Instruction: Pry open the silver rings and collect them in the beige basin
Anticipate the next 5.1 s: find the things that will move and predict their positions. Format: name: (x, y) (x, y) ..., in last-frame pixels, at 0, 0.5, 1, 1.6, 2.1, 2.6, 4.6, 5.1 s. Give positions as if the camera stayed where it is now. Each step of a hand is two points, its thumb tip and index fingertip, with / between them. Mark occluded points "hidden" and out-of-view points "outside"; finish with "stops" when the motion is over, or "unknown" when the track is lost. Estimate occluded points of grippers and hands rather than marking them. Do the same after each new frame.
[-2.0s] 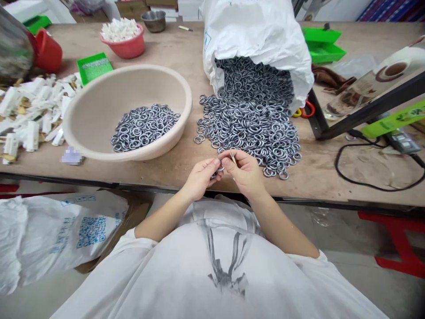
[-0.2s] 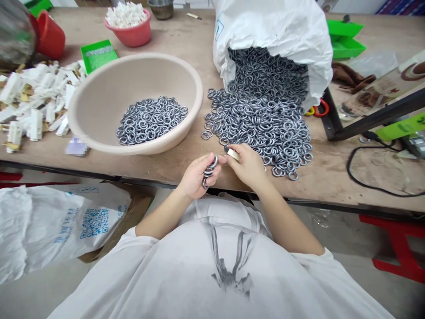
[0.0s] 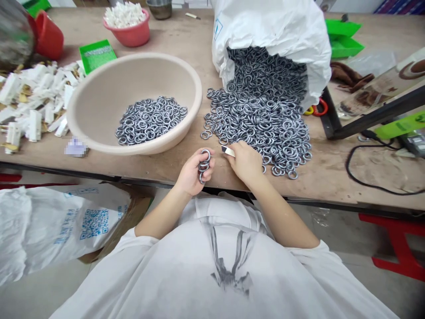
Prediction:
small blade with cream handle: (228, 152) (240, 153) (235, 159) (222, 166) (222, 167) (227, 153) hidden hidden
bunch of silver rings: (203, 167) (210, 170) (216, 173) (215, 176) (216, 176) (205, 169) hidden hidden
silver ring: hidden (227, 157) (225, 162) (222, 160) (222, 160) (211, 159) hidden hidden
right hand: (225, 154)/(227, 151) (230, 152)/(228, 160) (226, 159)/(230, 164) (223, 166)/(225, 175) (225, 165)/(227, 174) (226, 155)/(228, 154) (241, 147)/(243, 161) (241, 151)/(241, 160)

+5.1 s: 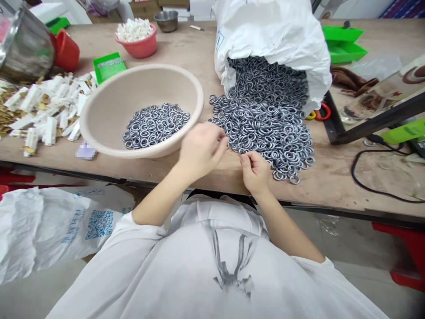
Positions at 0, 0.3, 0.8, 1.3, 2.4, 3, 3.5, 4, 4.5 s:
small blade with cream handle: hidden hidden hidden (249, 158) (232, 171) (237, 171) (240, 170) (248, 161) (240, 163)
silver ring: hidden hidden (238, 172) (237, 167) (229, 167) (235, 184) (217, 168) hidden hidden
silver ring: hidden hidden hidden hidden hidden (239, 172) (237, 170) (236, 167) (232, 166)
left hand: (217, 132)/(215, 129) (224, 135)/(218, 123) (216, 153)/(221, 152) (235, 164)/(229, 167) (235, 161)/(227, 167) (240, 176)/(230, 181) (224, 165)/(224, 163) (229, 162)/(225, 168) (235, 163)/(231, 169)
right hand: (242, 155)/(241, 164) (244, 157)/(243, 165) (242, 157)/(241, 164) (235, 158)/(233, 161) (228, 176)/(231, 179) (242, 157)/(243, 169) (234, 174)/(236, 166) (233, 161)/(236, 165) (232, 165)/(227, 161)

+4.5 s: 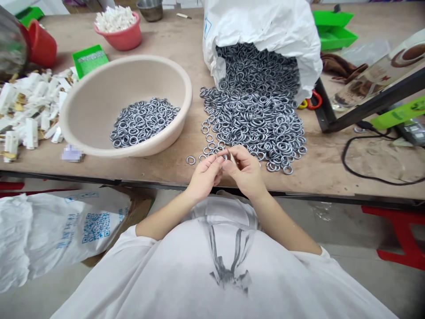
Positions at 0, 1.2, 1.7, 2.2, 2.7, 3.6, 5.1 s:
small blade with cream handle: (232, 157) (217, 153) (206, 152) (222, 161) (214, 168) (208, 170) (222, 155)
bunch of silver rings: hidden (189, 166) (195, 169) (201, 172) (207, 175) hidden hidden
silver ring: (224, 160) (191, 158) hidden hidden hidden hidden hidden
left hand: (227, 157)/(224, 163) (196, 155)/(195, 165) (185, 151)/(182, 160) (209, 154)/(210, 166) (213, 153)/(208, 168) (205, 154)/(203, 169) (212, 154)/(209, 164)
right hand: (224, 159)/(219, 155) (211, 153)/(215, 157) (199, 155)/(199, 158) (207, 164)/(203, 155) (210, 169)/(217, 175) (202, 175)/(218, 183) (207, 155)/(209, 159)

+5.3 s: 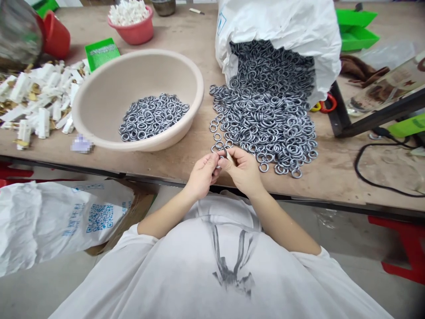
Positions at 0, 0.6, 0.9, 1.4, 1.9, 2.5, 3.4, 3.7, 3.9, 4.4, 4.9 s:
small blade with cream handle: (230, 158) (221, 166) (221, 162) (222, 157) (231, 158) (228, 159) (228, 154) (230, 151) (235, 149) (228, 162) (219, 168)
bunch of silver rings: hidden (213, 174) (220, 176) (195, 167) (217, 176) (211, 174) (203, 171) (198, 169) (205, 173) (212, 180) (211, 175)
silver ring: (220, 162) (218, 160) (222, 173) hidden hidden hidden hidden hidden hidden hidden hidden
silver ring: hidden hidden hidden hidden (223, 163) (217, 162) (208, 165) hidden hidden hidden hidden
left hand: (221, 152)/(220, 162) (220, 151)/(215, 166) (223, 160)/(214, 175) (199, 154)/(199, 157) (224, 155)/(224, 166) (219, 153)/(215, 170) (211, 155)/(210, 167) (206, 154)/(206, 161) (216, 153)/(211, 165) (223, 158)/(216, 170) (217, 153)/(212, 167)
right hand: (216, 159)/(217, 156) (217, 168)/(222, 177) (228, 147)/(231, 159) (218, 158)/(219, 161) (219, 156)/(219, 158) (225, 162)/(223, 167) (222, 158)/(227, 156) (227, 153)/(228, 155) (226, 153)/(227, 162) (218, 163)/(221, 161) (215, 173)/(220, 178)

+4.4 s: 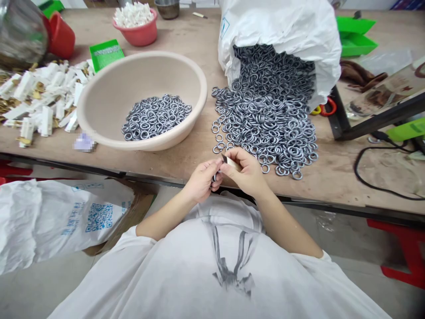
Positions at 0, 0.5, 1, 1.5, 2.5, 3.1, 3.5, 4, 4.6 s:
small blade with cream handle: (230, 162) (221, 168) (221, 168) (234, 153) (235, 163) (230, 159) (223, 168) (230, 150) (238, 150)
bunch of silver rings: (214, 180) (213, 175) (212, 175) (204, 169) (215, 176) (212, 176) stops
silver ring: (222, 163) (218, 161) (219, 162) (206, 163) hidden hidden hidden hidden hidden
silver ring: hidden hidden hidden hidden (219, 154) (217, 160) (219, 161) (217, 164) hidden
left hand: (226, 158)/(218, 171) (219, 153)/(214, 167) (221, 158)/(216, 171) (204, 151)/(201, 166) (223, 153)/(222, 163) (221, 156)/(217, 169) (224, 159)/(216, 169) (219, 160)/(219, 167) (223, 157)/(219, 167)
right hand: (221, 163)/(223, 161) (217, 173)/(222, 178) (219, 168)/(224, 178) (231, 157)/(234, 154) (224, 157)/(218, 159) (223, 163)/(228, 169) (217, 170)/(232, 179) (224, 152)/(227, 148) (227, 148)/(226, 157)

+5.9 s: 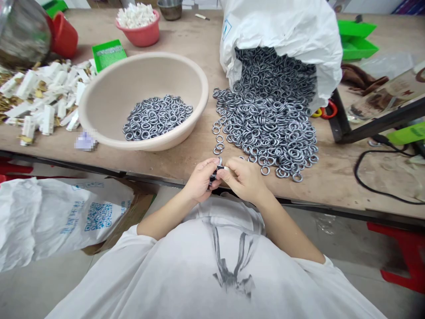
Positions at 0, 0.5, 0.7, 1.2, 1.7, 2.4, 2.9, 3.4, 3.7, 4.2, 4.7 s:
small blade with cream handle: (222, 167) (221, 148) (221, 146) (236, 151) (228, 156) (224, 150) (222, 146) (233, 149) (232, 155) (231, 154) (223, 170)
bunch of silver rings: (212, 178) (205, 172) (202, 171) (215, 177) (212, 177) (214, 184) (201, 172) (212, 180) (213, 179) (215, 179) (212, 178)
silver ring: (220, 161) (210, 158) hidden hidden hidden hidden hidden hidden hidden hidden hidden
silver ring: hidden hidden hidden (225, 160) (220, 158) (223, 170) hidden hidden hidden hidden hidden
left hand: (225, 160)/(219, 169) (214, 158)/(215, 160) (209, 159)/(211, 160) (226, 156)/(227, 168) (224, 155)/(219, 167) (224, 163)/(218, 174) (205, 159)/(211, 157) (223, 159)/(226, 170) (226, 160)/(222, 172) (227, 165)/(222, 173) (224, 160)/(216, 171)
right hand: (219, 169)/(231, 178) (217, 152)/(218, 146) (220, 149)/(220, 147) (226, 151)/(223, 158) (223, 159)/(223, 162) (233, 147)/(237, 160) (223, 149)/(223, 149) (223, 152)/(223, 162) (221, 159)/(222, 158) (226, 157)/(224, 162) (219, 174)/(232, 181)

